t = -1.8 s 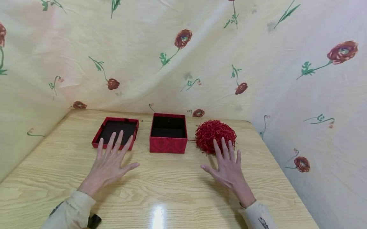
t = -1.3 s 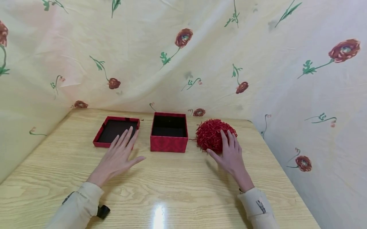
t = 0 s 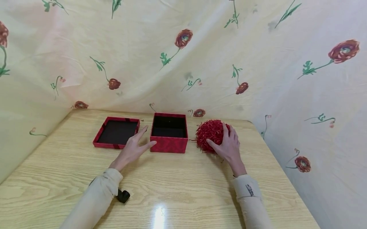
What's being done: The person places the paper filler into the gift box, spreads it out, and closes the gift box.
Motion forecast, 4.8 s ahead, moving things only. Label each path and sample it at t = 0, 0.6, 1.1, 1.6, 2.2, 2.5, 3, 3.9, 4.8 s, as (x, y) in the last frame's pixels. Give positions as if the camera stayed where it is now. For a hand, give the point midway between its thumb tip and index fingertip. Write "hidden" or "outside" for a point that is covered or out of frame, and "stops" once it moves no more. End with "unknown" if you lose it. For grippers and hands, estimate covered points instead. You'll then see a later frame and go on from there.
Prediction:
red shredded paper filler: (215, 135) (215, 135) (215, 135) (215, 136) (215, 137) (214, 136) (211, 134) (209, 125) (193, 118)
right hand: (222, 131) (222, 131) (221, 131) (222, 134) (224, 135) (225, 134) (225, 132) (223, 124) (207, 117)

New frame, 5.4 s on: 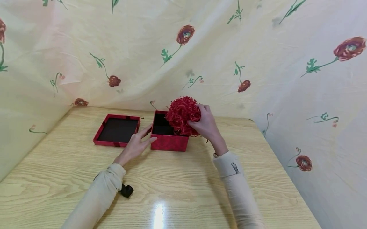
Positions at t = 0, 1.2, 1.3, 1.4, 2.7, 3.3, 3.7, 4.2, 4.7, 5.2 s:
red shredded paper filler: (183, 116) (174, 119) (173, 121) (173, 122) (170, 122) (165, 125) stops
right hand: (197, 114) (184, 114) (183, 114) (182, 114) (172, 120) (171, 122) (171, 122) (174, 114) (177, 119) (175, 120)

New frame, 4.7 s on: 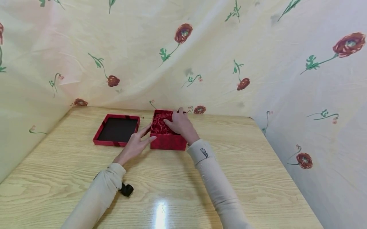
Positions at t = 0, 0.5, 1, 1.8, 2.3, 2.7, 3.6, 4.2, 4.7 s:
right hand: (176, 119) (174, 120) (173, 119) (163, 124) (165, 124) (166, 125) (163, 123) (164, 129) (164, 123)

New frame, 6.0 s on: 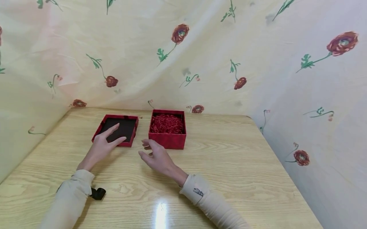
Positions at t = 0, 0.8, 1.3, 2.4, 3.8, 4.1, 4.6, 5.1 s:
red gift box lid with ribbon bow: (116, 130) (116, 130) (116, 130) (116, 130) (117, 128) (117, 127) (116, 125) (117, 122)
left hand: (127, 131) (108, 132) (103, 135) (105, 136) (105, 135) (104, 134) (103, 132) (103, 129)
right hand: (146, 147) (139, 142) (137, 140) (137, 135) (136, 133) (136, 132) (135, 129) (137, 127)

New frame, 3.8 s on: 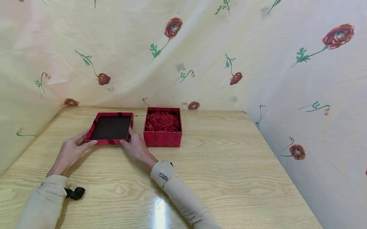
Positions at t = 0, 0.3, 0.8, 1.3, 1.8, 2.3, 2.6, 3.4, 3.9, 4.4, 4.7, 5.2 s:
red gift box lid with ribbon bow: (111, 128) (110, 127) (109, 125) (110, 122) (110, 119) (116, 115) (121, 115) (133, 112) (141, 111) (149, 112) (153, 112) (158, 112)
left hand: (99, 135) (97, 134) (96, 132) (96, 129) (96, 127) (102, 123) (108, 122) (121, 118) (130, 118) (139, 119) (143, 118) (148, 119)
right hand: (130, 132) (130, 131) (129, 128) (131, 126) (131, 124) (137, 120) (142, 121) (155, 118) (163, 117) (172, 119) (176, 119) (180, 119)

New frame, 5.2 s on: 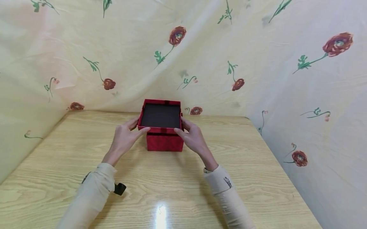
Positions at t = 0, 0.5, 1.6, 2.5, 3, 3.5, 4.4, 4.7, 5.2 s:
red gift box lid with ribbon bow: (161, 116) (163, 117) (165, 110) (167, 106) (168, 105) (169, 106) (168, 113) (168, 115) (167, 117)
left hand: (151, 122) (154, 122) (155, 119) (154, 113) (158, 110) (154, 110) (157, 114) (157, 118) (156, 121)
right hand: (183, 123) (185, 123) (188, 114) (188, 110) (190, 109) (193, 106) (190, 117) (189, 121) (188, 125)

